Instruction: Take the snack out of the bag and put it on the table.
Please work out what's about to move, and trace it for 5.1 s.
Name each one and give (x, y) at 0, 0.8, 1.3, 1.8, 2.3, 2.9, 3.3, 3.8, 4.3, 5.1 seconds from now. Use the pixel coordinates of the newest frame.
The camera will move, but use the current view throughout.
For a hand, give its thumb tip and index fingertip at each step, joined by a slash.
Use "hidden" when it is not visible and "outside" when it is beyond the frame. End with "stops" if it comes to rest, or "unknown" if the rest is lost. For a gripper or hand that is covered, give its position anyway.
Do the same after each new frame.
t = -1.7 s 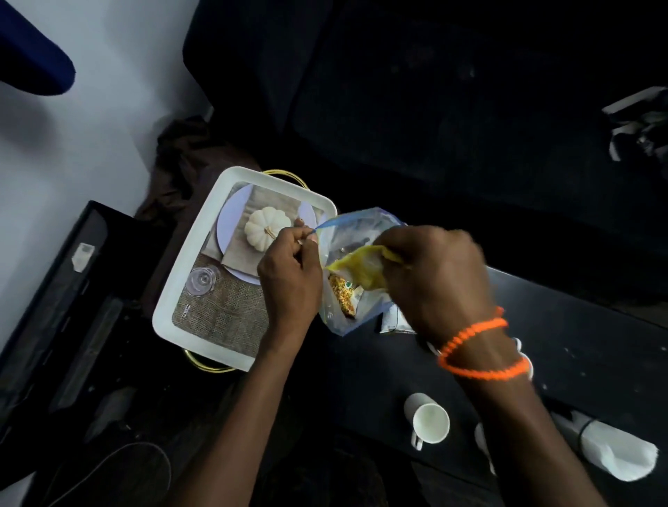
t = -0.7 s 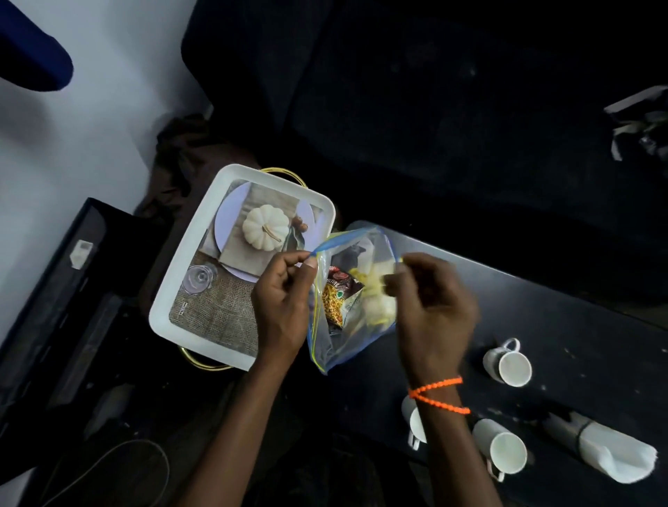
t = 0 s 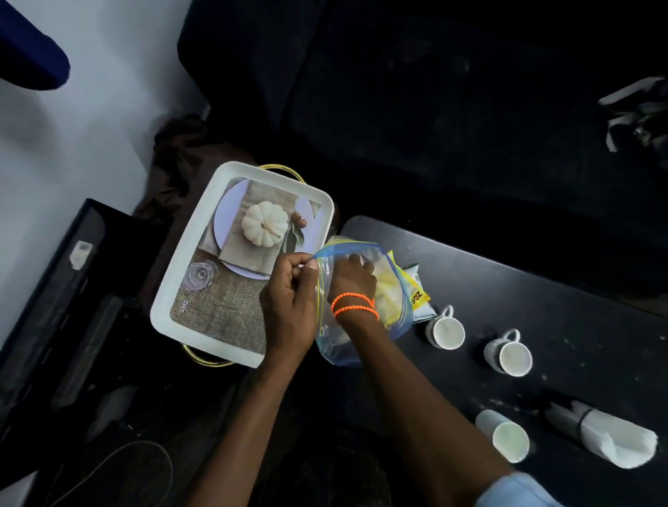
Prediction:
clear zip bag with blue seal: (363, 303) (307, 238) (391, 248) (468, 285) (524, 264) outside outside outside outside hidden
brown and orange mixture snack packet: (366, 296) (390, 304) (384, 328) (384, 328) (384, 328) (384, 328) hidden hidden hidden (372, 317)
left hand: (311, 262)/(312, 262) (242, 207)/(245, 210) (324, 208)/(334, 207) (433, 222)/(422, 214) (480, 257)/(502, 248) outside/(664, 325) outside outside outside (357, 300)/(350, 304)
right hand: (336, 277)/(341, 265) (413, 304)/(415, 308) (407, 293)/(430, 268) (460, 285)/(468, 273) (568, 267)/(542, 257) outside outside outside outside (368, 304)/(389, 301)

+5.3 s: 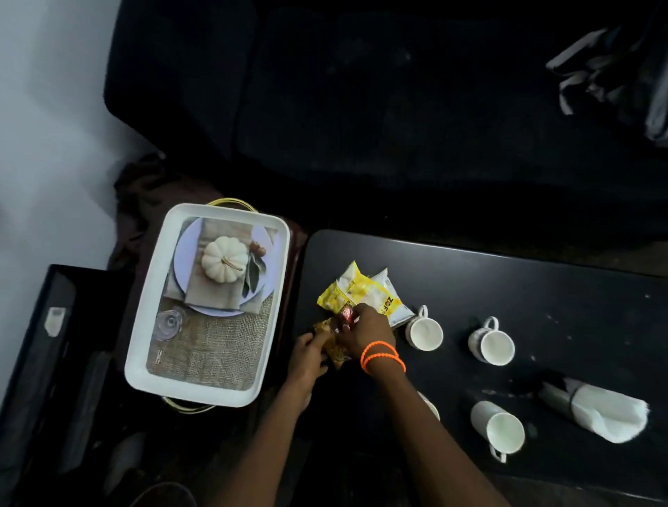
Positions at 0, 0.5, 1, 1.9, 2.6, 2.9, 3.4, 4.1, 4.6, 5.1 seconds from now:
yellow snack packet: (357, 294) (357, 294) (357, 294) (357, 294) (348, 299) (347, 293) (449, 276) (451, 274) (456, 274) (457, 275)
brown and orange mixture snack packet: (336, 335) (389, 306) (529, 267) (529, 290) stops
green snack packet with silver back: (390, 297) (390, 297) (390, 297) (390, 297) (390, 297) (390, 297) (390, 297) (390, 297) (390, 297) (372, 306)
left hand: (327, 332)/(327, 334) (387, 285)/(380, 278) (514, 268)/(501, 242) (523, 296)/(523, 267) (340, 296)/(339, 310) (324, 276)/(340, 279) (420, 244)/(421, 267) (445, 286)/(450, 262) (418, 268)/(418, 245) (357, 303)/(364, 307)
right hand: (335, 326)/(350, 319) (398, 311)/(400, 289) (528, 282)/(534, 274) (531, 301)/(543, 277) (361, 300)/(373, 281) (354, 302)/(355, 281) (439, 279)/(455, 267) (469, 289)/(467, 261) (476, 285)/(469, 258) (374, 286)/(379, 274)

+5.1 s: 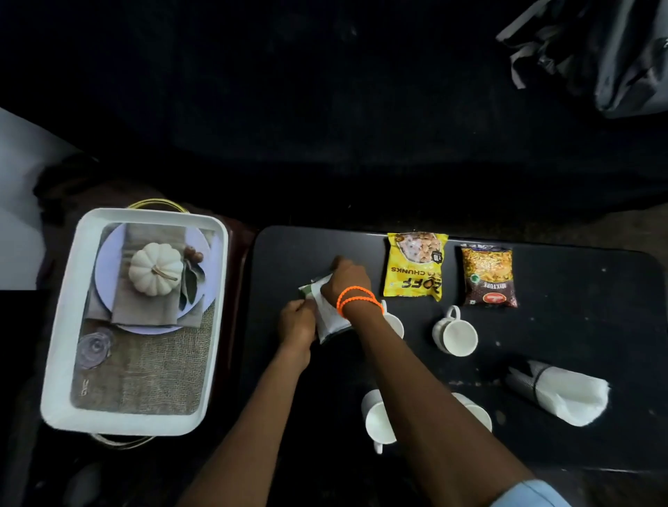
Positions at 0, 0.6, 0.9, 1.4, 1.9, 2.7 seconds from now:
green snack packet with silver back: (327, 306) (331, 252) (332, 260) (334, 263) stops
left hand: (311, 304)/(320, 307) (291, 252)/(303, 258) (329, 252)/(319, 237) (330, 263)/(327, 236) (334, 264)/(327, 234) (338, 262)/(330, 233)
right hand: (328, 284)/(334, 270) (309, 279)/(335, 258) (346, 267)/(338, 236) (338, 264)/(337, 241) (408, 265)/(409, 235) (419, 280)/(411, 245)

